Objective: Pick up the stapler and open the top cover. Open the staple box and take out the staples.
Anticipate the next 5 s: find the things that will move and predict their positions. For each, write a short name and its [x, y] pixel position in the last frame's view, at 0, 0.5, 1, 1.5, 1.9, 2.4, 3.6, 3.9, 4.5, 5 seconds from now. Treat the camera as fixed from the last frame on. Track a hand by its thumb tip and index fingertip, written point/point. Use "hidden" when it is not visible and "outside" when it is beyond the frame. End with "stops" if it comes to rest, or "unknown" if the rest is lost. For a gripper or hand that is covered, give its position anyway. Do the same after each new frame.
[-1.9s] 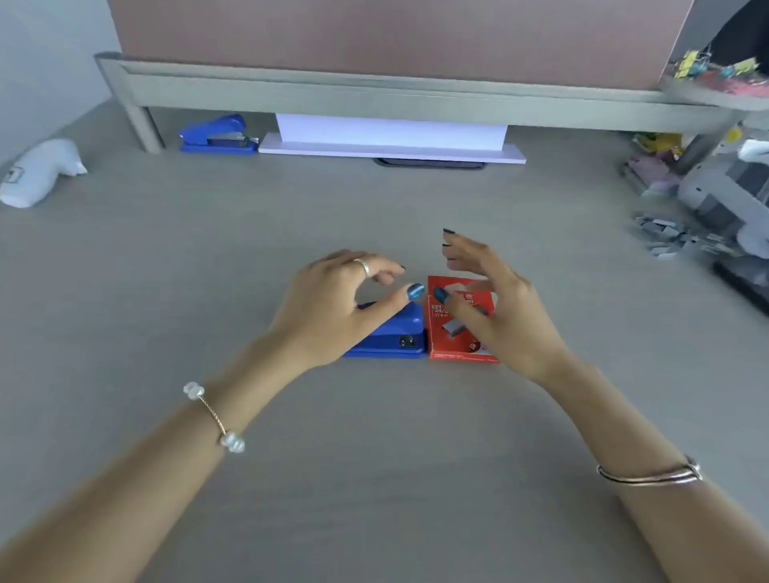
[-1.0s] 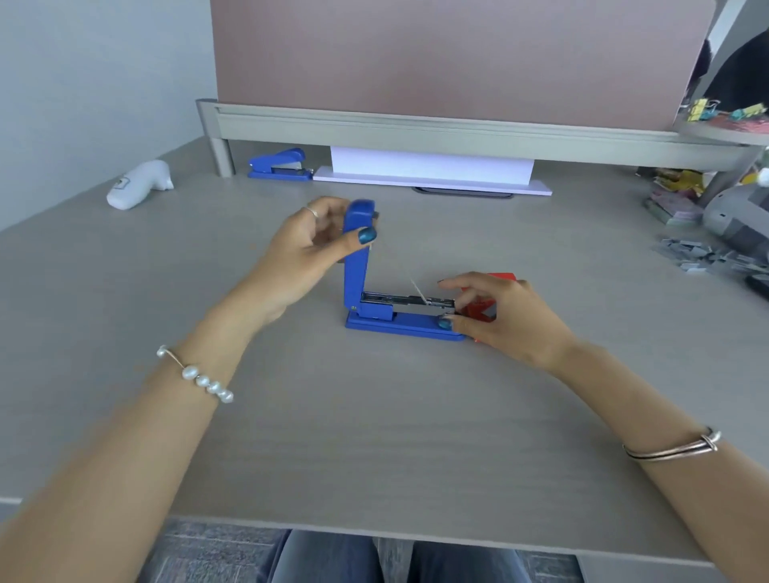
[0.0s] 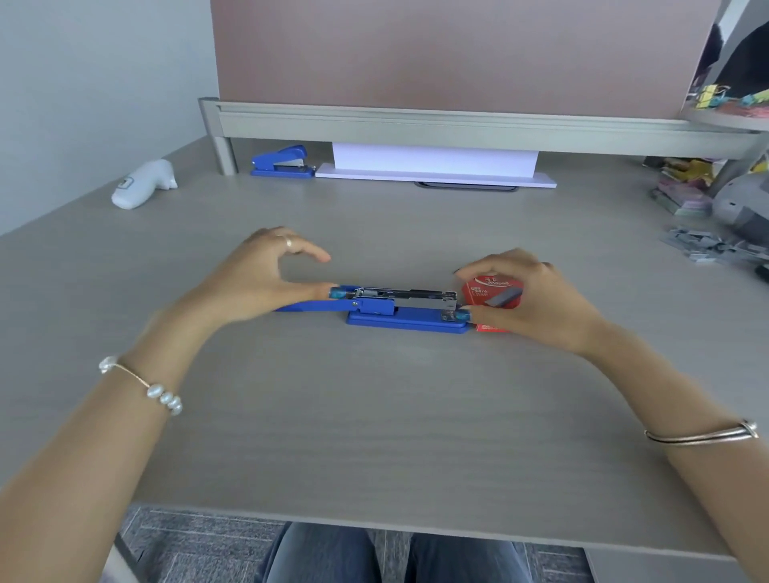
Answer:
red staple box: [495, 301] [502, 298] [498, 273] [490, 277] [494, 278] [497, 285] [494, 290] [495, 286] [497, 290] [504, 277]
silver strip of staples: hidden hidden hidden hidden hidden hidden [467, 275] [474, 263] [478, 270] [460, 237]
left hand: [341, 292]/[336, 263] [458, 282]/[471, 283] [466, 290]/[476, 258] [465, 251]/[482, 234] [468, 286]/[481, 283] [488, 293]/[486, 293] [482, 293]/[463, 274] [475, 277]/[464, 269] [475, 283]/[469, 281] [464, 251]/[453, 245]
right hand: [468, 314]/[456, 279] [487, 332]/[486, 292] [511, 294]/[486, 267] [495, 303]/[485, 276] [498, 301]/[484, 273] [498, 301]/[488, 277] [498, 306]/[485, 281] [501, 305]/[484, 280] [499, 308]/[487, 285] [520, 293]/[503, 270]

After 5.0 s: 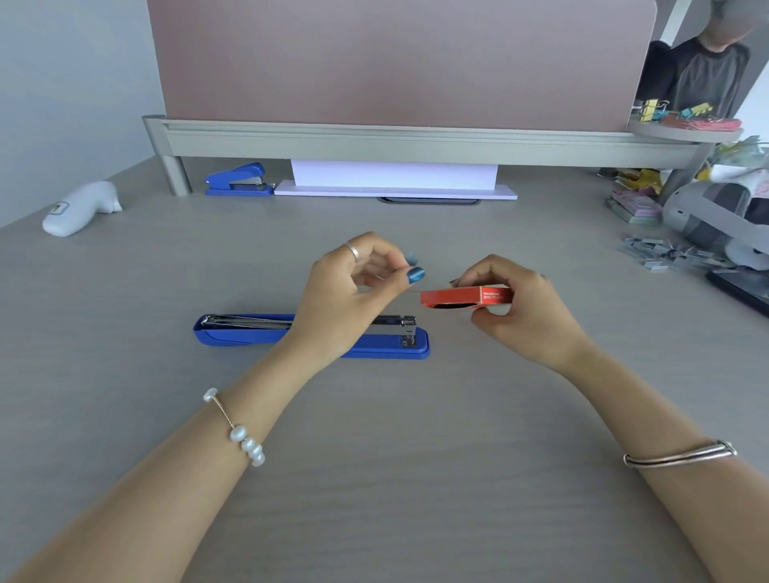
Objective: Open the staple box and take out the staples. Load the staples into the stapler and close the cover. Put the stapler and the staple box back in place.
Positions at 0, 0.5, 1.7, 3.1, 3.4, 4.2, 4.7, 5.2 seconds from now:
blue stapler: [367, 341] [367, 341] [367, 341] [345, 338] [361, 324] [370, 330] stops
red staple box: [465, 297] [469, 319] [454, 320] [454, 320] [454, 320] [454, 320] [466, 326] [468, 328]
silver strip of staples: [412, 261] [390, 267] [391, 320] [394, 322] [394, 322] hidden hidden hidden
left hand: [418, 274]/[406, 270] [393, 257]/[402, 244] [342, 305]/[348, 301] [316, 300]/[307, 211] [375, 323]/[377, 277] [377, 324]/[389, 299] [374, 328]/[387, 296] [367, 334]/[387, 295]
right hand: [480, 313]/[461, 291] [444, 308]/[444, 291] [420, 319]/[399, 317] [420, 335]/[406, 304] [437, 325]/[412, 290] [453, 313]/[415, 303] [459, 338]/[448, 307] [462, 368]/[444, 323]

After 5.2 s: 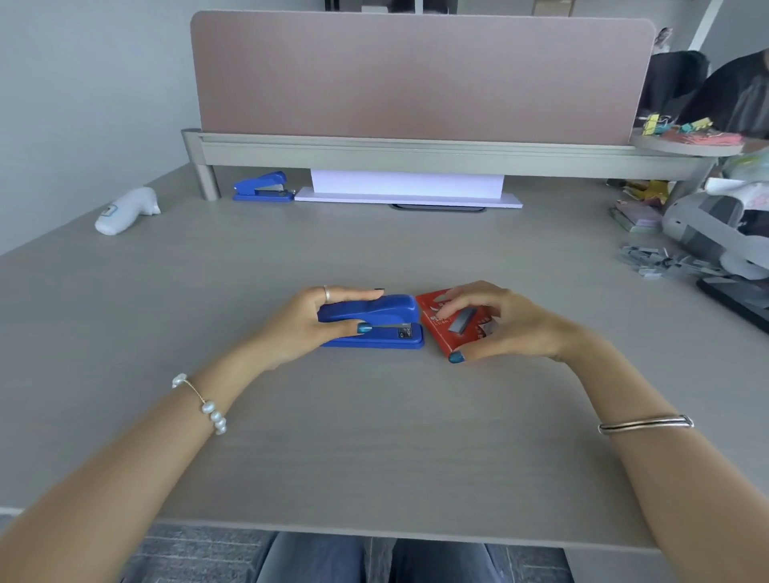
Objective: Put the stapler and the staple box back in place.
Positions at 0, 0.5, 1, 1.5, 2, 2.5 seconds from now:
blue stapler: [371, 322] [373, 320] [369, 276] [376, 212] [381, 202] [383, 207]
red staple box: [458, 322] [453, 319] [446, 262] [443, 211] [435, 201] [433, 210]
left hand: [369, 324]/[388, 291] [367, 324]/[385, 290] [365, 282]/[381, 251] [371, 218]/[381, 192] [375, 209]/[383, 185] [377, 212]/[385, 191]
right hand: [451, 357]/[437, 317] [456, 358]/[431, 313] [445, 297]/[437, 261] [436, 235]/[439, 209] [423, 219]/[431, 193] [423, 229]/[424, 214]

